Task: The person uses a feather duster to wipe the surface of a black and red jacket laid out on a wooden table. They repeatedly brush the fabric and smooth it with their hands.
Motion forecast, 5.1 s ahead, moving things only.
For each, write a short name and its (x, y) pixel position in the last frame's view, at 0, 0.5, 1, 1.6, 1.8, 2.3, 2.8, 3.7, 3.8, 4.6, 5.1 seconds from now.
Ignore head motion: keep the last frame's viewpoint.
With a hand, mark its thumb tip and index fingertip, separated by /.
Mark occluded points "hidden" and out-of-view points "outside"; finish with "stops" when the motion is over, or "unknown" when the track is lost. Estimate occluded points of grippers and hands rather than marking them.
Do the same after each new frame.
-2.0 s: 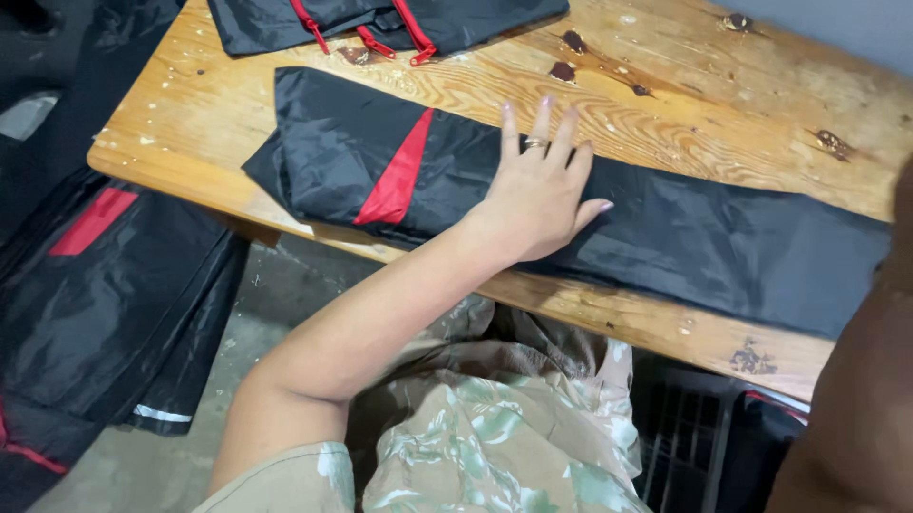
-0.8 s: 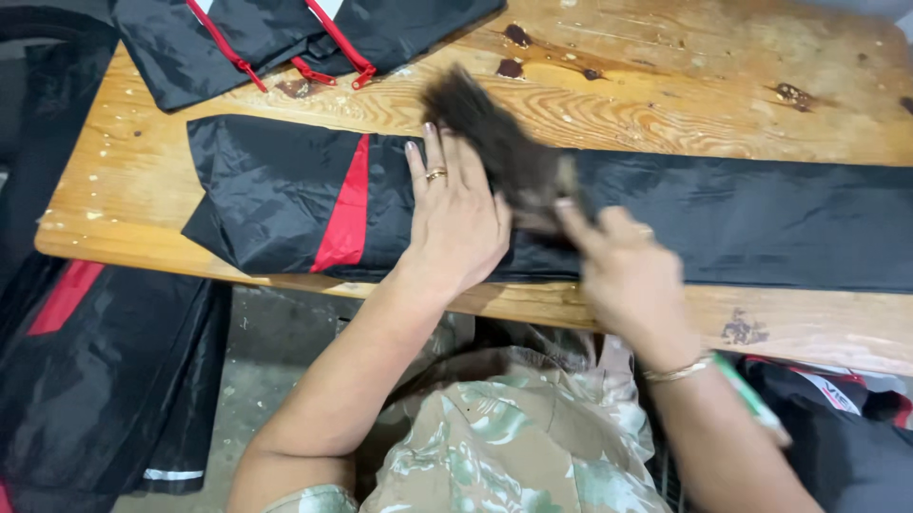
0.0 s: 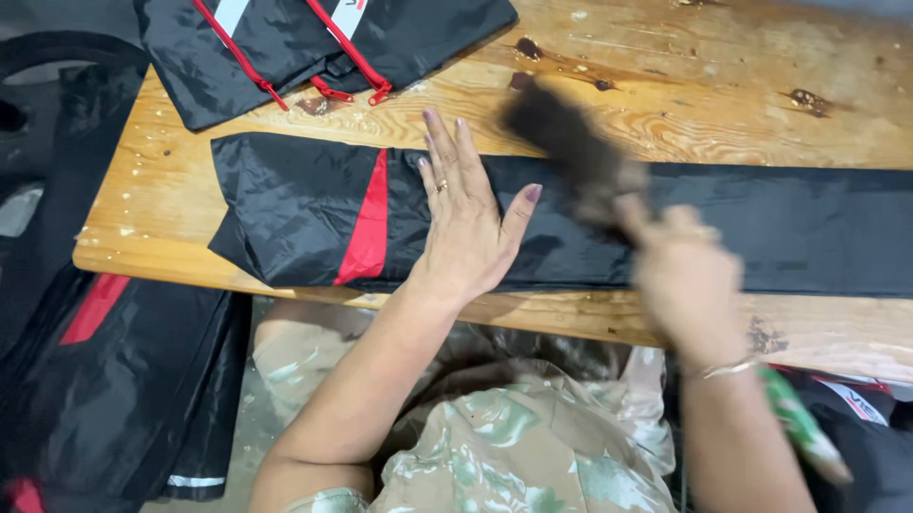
brown feather duster: (611, 197) (575, 195) (639, 204) (750, 193) (746, 194) (648, 155) (560, 86) (622, 181) (705, 161) (761, 167) (784, 160)
black garment with red triangle: (613, 239) (613, 239) (613, 239) (613, 239) (617, 224) (598, 220) (574, 217) (590, 222) (599, 212) (623, 157) (609, 215)
left hand: (534, 190)/(458, 123) (571, 237)/(490, 136) (551, 298)/(544, 176) (506, 273)/(512, 209) (517, 252)/(509, 209) (523, 274)/(515, 218) (535, 279)/(518, 221) (523, 219)/(522, 217) (531, 197)/(529, 202) (528, 98)/(515, 94) (524, 140)/(495, 134)
right hand: (657, 253)/(627, 209) (625, 246)/(600, 201) (678, 259)/(657, 215) (767, 242)/(762, 212) (756, 243)/(747, 212) (689, 195)/(662, 161) (597, 116)/(568, 92) (680, 227)/(655, 194) (771, 218)/(756, 200) (790, 219)/(790, 174) (807, 221)/(811, 171)

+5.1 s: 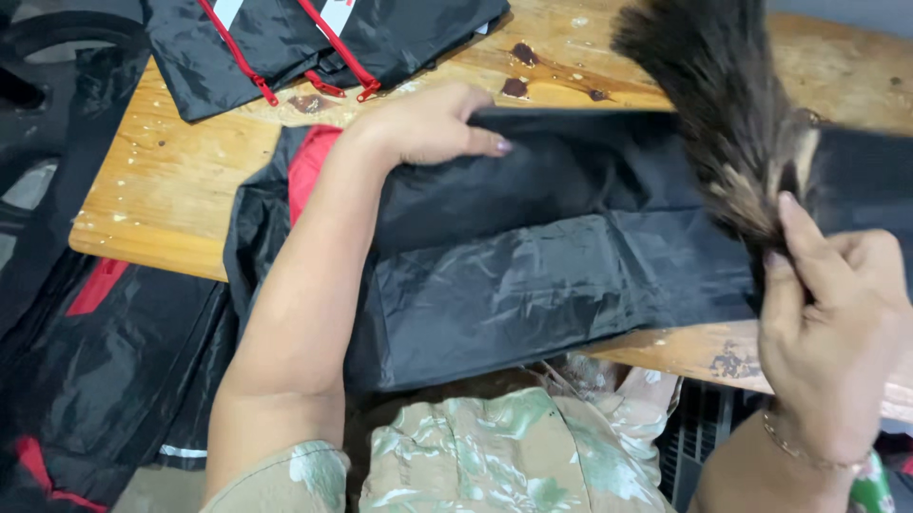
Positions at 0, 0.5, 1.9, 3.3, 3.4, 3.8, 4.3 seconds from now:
brown feather duster: (763, 185) (613, 191) (742, 142) (545, 132) (553, 128) (529, 127) (572, 172)
black garment with red triangle: (585, 228) (580, 241) (572, 227) (560, 205) stops
left hand: (506, 147)/(481, 138) (547, 192)/(518, 134) (470, 151)/(458, 133) (531, 231)/(483, 165) (532, 232)/(477, 152) (537, 250)/(488, 150) (541, 248)/(484, 151)
right hand: (781, 249)/(788, 199) (656, 247)/(631, 201) (751, 190)/(749, 153) (586, 153)/(560, 138) (590, 143)/(567, 131) (573, 144)/(548, 132) (621, 206)/(597, 177)

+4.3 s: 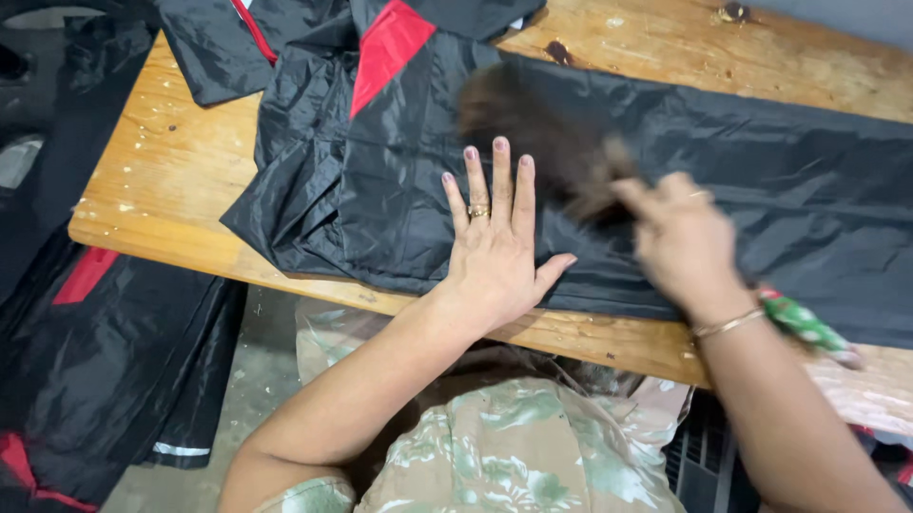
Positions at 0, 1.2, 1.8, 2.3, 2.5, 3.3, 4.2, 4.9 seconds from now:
brown feather duster: (602, 182) (829, 201) (772, 183) (775, 208) (704, 221) (689, 224) (612, 221) (696, 191)
black garment with red triangle: (588, 228) (588, 228) (616, 211) (568, 235) (614, 242) (527, 237) stops
left hand: (573, 260)/(525, 159) (580, 252)/(549, 190) (611, 303)/(571, 208) (527, 313)/(504, 234) (573, 266)/(559, 210) (596, 262)/(569, 189) (594, 271)/(568, 199) (551, 143)/(522, 97)
right hand: (651, 220)/(627, 189) (819, 255)/(804, 227) (776, 228)/(764, 209) (772, 259)/(772, 229) (723, 280)/(714, 238) (727, 286)/(707, 243) (658, 270)/(642, 231) (730, 233)/(723, 205)

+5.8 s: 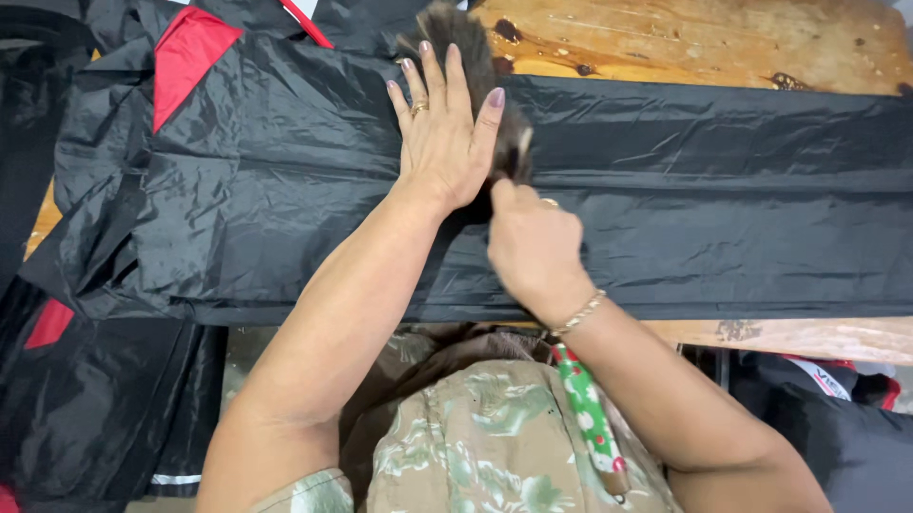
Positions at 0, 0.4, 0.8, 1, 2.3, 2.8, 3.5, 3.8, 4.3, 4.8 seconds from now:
brown feather duster: (511, 154) (804, 166) (526, 153) (663, 138) (649, 165) (796, 199) (659, 117) (719, 102) (607, 193) (573, 193)
black garment with red triangle: (464, 221) (464, 221) (464, 221) (464, 221) (464, 221) (464, 221) (509, 210) (522, 223) (568, 261) (548, 276)
left hand: (494, 95)/(450, 50) (516, 115)/(485, 74) (515, 114)/(475, 83) (517, 117)/(476, 75) (510, 132)/(480, 67) (513, 123)/(466, 73) (444, 81)/(441, 60) (479, 80)/(484, 65) (577, 167)/(529, 93) (584, 213)/(524, 104)
right hand: (514, 212)/(509, 200) (782, 215)/(786, 207) (532, 211)/(525, 194) (668, 187)/(661, 185) (652, 220)/(647, 222) (767, 225)/(756, 171) (659, 157)/(673, 106) (713, 146)/(735, 91) (648, 223)/(626, 185) (603, 213)/(575, 199)

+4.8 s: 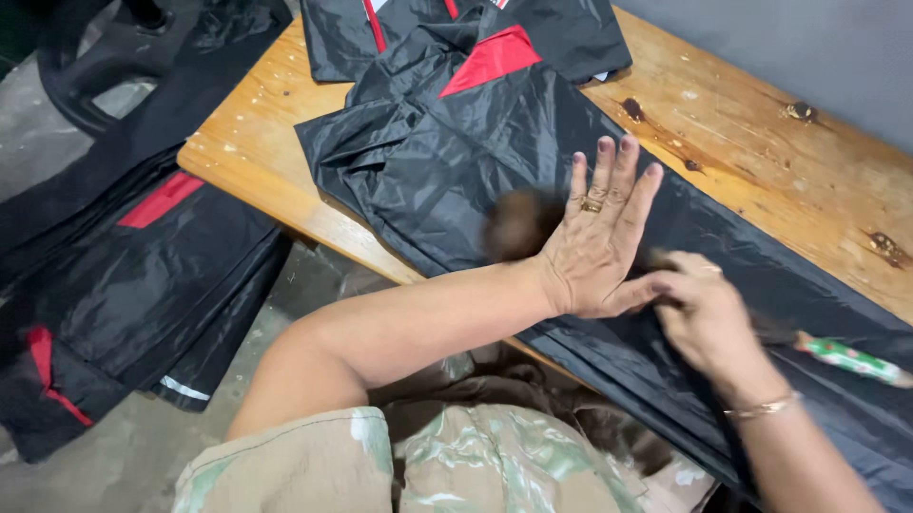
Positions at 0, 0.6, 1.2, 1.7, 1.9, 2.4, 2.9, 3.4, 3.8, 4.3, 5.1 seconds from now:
brown feather duster: (649, 268) (566, 219) (554, 188) (704, 256) (799, 266) (661, 192) (528, 123) (566, 126) (625, 185) (561, 314) (730, 310)
black garment with red triangle: (642, 328) (642, 328) (642, 328) (642, 328) (642, 328) (642, 328) (642, 328) (642, 328) (642, 328) (642, 328) (664, 289)
left hand: (672, 284)/(652, 170) (678, 300)/(667, 185) (677, 280)/(651, 170) (636, 223)/(576, 162) (614, 251)/(572, 160) (564, 227)/(518, 172) (549, 243)/(514, 180) (548, 243)/(515, 180) (550, 242)/(515, 179) (538, 223)/(502, 156) (578, 273)/(573, 210)
right hand: (673, 296)/(649, 274) (635, 248)/(622, 219) (638, 227)/(621, 184) (730, 291)/(709, 255) (800, 301)/(786, 273) (686, 229)/(659, 193) (553, 135)/(530, 138) (585, 145)/(565, 140) (637, 223)/(623, 204) (589, 339)/(575, 321) (753, 352)/(729, 313)

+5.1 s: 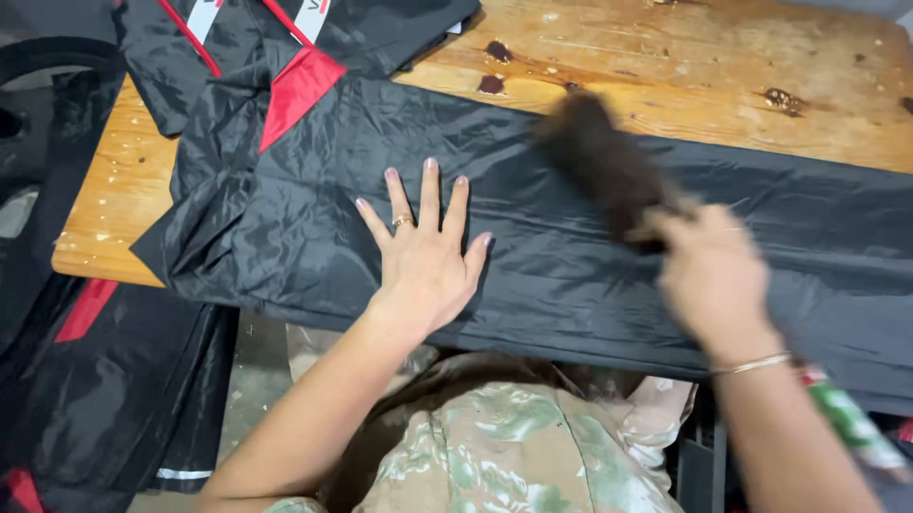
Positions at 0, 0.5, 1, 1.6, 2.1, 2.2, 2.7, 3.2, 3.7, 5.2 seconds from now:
brown feather duster: (651, 219) (555, 237) (751, 205) (853, 212) (625, 218) (769, 206) (663, 171) (729, 186) (543, 199) (552, 169)
black garment with red triangle: (535, 235) (527, 250) (527, 250) (527, 250) (527, 250) (526, 243) (526, 220) (515, 230) stops
left hand: (488, 237)/(464, 178) (510, 235)/(484, 183) (503, 205)/(465, 143) (500, 179)/(460, 125) (480, 123)/(470, 95) (492, 117)/(480, 90) (500, 87)/(474, 56) (527, 133)/(511, 89) (523, 131)/(505, 89) (522, 114)/(472, 72)
right hand: (683, 252)/(651, 223) (593, 259)/(572, 236) (766, 251)/(734, 219) (845, 248)/(841, 223) (657, 257)/(627, 223) (798, 240)/(785, 202) (686, 206)/(667, 169) (728, 233)/(707, 198) (577, 236)/(546, 213) (579, 208)/(559, 180)

